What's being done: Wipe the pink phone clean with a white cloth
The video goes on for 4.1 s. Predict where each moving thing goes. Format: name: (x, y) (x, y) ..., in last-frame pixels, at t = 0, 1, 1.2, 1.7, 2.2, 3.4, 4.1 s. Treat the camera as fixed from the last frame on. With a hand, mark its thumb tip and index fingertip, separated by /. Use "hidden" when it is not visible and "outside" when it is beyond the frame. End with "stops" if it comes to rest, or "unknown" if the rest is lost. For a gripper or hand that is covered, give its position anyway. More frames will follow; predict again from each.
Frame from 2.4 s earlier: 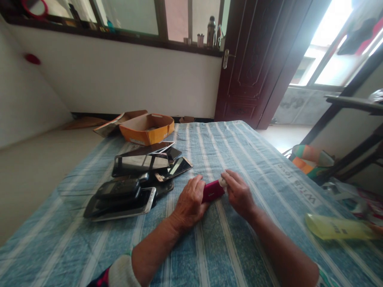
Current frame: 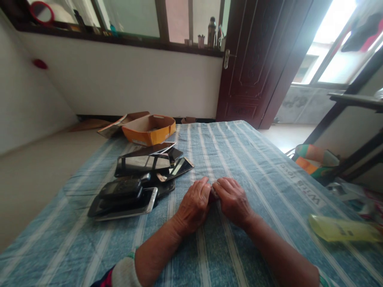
left hand: (210, 197)/(212, 190) (212, 196)/(215, 193) (213, 198)/(218, 192) (216, 200)/(220, 189) (217, 190)/(219, 194) (211, 189)/(209, 198) (210, 188)/(211, 193)
right hand: (217, 190)/(211, 191) (223, 189)/(219, 197) (223, 190)/(219, 198) (222, 191)/(214, 192) (223, 191)/(214, 177) (221, 191)/(211, 184) (220, 190)/(211, 184)

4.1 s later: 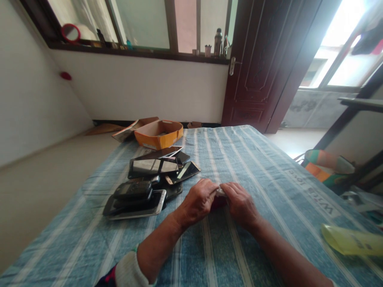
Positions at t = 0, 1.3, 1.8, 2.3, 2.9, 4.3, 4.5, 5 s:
left hand: (217, 191)/(219, 196) (220, 185)/(217, 194) (220, 185)/(211, 197) (217, 187)/(217, 195) (214, 185)/(219, 188) (222, 192)/(224, 193) (224, 192)/(225, 193) (225, 192)/(227, 193)
right hand: (227, 194)/(218, 187) (229, 193)/(220, 180) (229, 193)/(219, 182) (227, 193)/(219, 186) (227, 193)/(219, 187) (226, 194)/(220, 195) stops

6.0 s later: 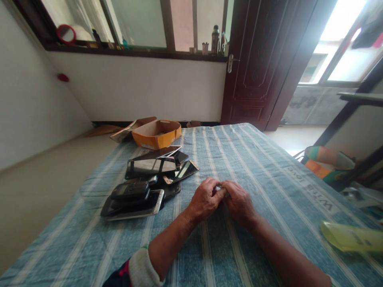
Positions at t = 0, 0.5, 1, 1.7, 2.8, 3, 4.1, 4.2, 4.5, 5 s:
white cloth: (218, 188) (218, 190) (220, 190) (222, 191) (226, 188) (225, 188) (221, 191) (221, 191) (220, 192) (217, 198)
left hand: (226, 189)/(225, 190) (226, 193)/(225, 191) (223, 195)/(226, 192) (218, 197)/(223, 192) (222, 200)/(221, 195) (222, 205)/(221, 195) (218, 203)/(216, 180) stops
right hand: (226, 193)/(218, 191) (225, 193)/(217, 191) (225, 193)/(217, 190) (225, 192)/(217, 189) (230, 191)/(226, 191) (226, 195)/(227, 193) (219, 200)/(210, 197) (220, 199)/(210, 195) (226, 194)/(217, 192) (220, 199)/(212, 197)

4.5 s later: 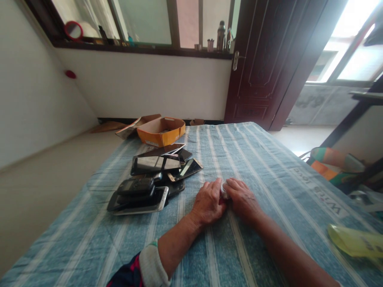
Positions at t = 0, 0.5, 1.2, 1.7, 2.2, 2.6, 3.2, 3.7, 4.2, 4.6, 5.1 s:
pink phone: (225, 200) (224, 197) (223, 193) (220, 198) (220, 199) (220, 199) (214, 203) (213, 202) (226, 188) (221, 196) (220, 195)
white cloth: (224, 191) (221, 197) (231, 187) (222, 194) (222, 197) (225, 191) (219, 195) (218, 195) (219, 195) (223, 192) (227, 188)
left hand: (223, 202)/(222, 180) (221, 202)/(221, 180) (223, 201)/(222, 181) (222, 201)/(221, 180) (221, 203)/(221, 181) (219, 205)/(224, 182) (213, 212)/(223, 182) (215, 210)/(222, 181) (224, 208)/(224, 178) (224, 208)/(226, 179) (227, 204)/(220, 188)
right hand: (230, 193)/(221, 190) (224, 198)/(216, 196) (240, 189)/(232, 185) (228, 194)/(220, 193) (231, 200)/(217, 198) (235, 192)/(226, 194) (224, 196)/(216, 194) (223, 197)/(217, 196) (226, 195)/(217, 195) (231, 193)/(222, 191) (235, 191)/(225, 189)

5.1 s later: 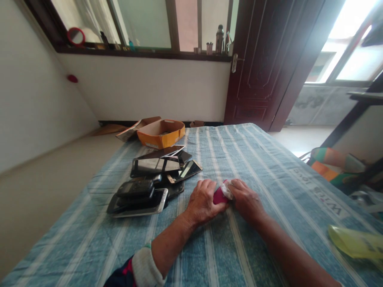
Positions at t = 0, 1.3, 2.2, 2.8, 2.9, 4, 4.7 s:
pink phone: (220, 196) (228, 199) (228, 193) (226, 194) (226, 194) (221, 201) (227, 194)
white cloth: (227, 190) (230, 188) (243, 183) (240, 187) (239, 186) (231, 189) (231, 194)
left hand: (227, 205)/(220, 190) (224, 207)/(228, 196) (224, 204)/(222, 198) (225, 203)/(223, 198) (227, 202)/(224, 196) (229, 200)/(227, 185) (224, 198)/(227, 194)
right hand: (235, 192)/(225, 191) (240, 189)/(231, 187) (252, 184)/(242, 181) (242, 184)/(235, 179) (241, 184)/(236, 180) (227, 190)/(226, 186) (229, 188)/(225, 195)

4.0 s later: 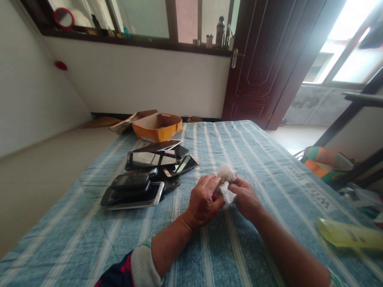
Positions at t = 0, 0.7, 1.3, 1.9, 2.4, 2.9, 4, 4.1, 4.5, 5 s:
pink phone: (216, 195) (222, 188) (228, 183) (231, 187) (229, 184) (226, 180) (225, 181) (223, 181) (216, 193) (221, 184)
white cloth: (226, 183) (226, 188) (216, 184) (223, 180) (222, 193) (224, 195) (223, 201) (223, 202) (230, 190) (231, 188)
left hand: (225, 194)/(223, 179) (220, 192)/(222, 188) (217, 188)/(220, 183) (213, 184)/(215, 189) (224, 188)/(226, 191) (223, 187)/(227, 185) (224, 188)/(219, 183) (226, 189)/(219, 184) (224, 186)/(222, 185) (223, 190)/(220, 198)
right hand: (223, 184)/(222, 180) (225, 182)/(221, 189) (221, 188)/(221, 175) (240, 173)/(239, 168) (217, 196)/(216, 183) (222, 192)/(220, 187) (220, 203)/(215, 187) (219, 202)/(216, 191) (226, 187)/(226, 187) (229, 186)/(227, 187)

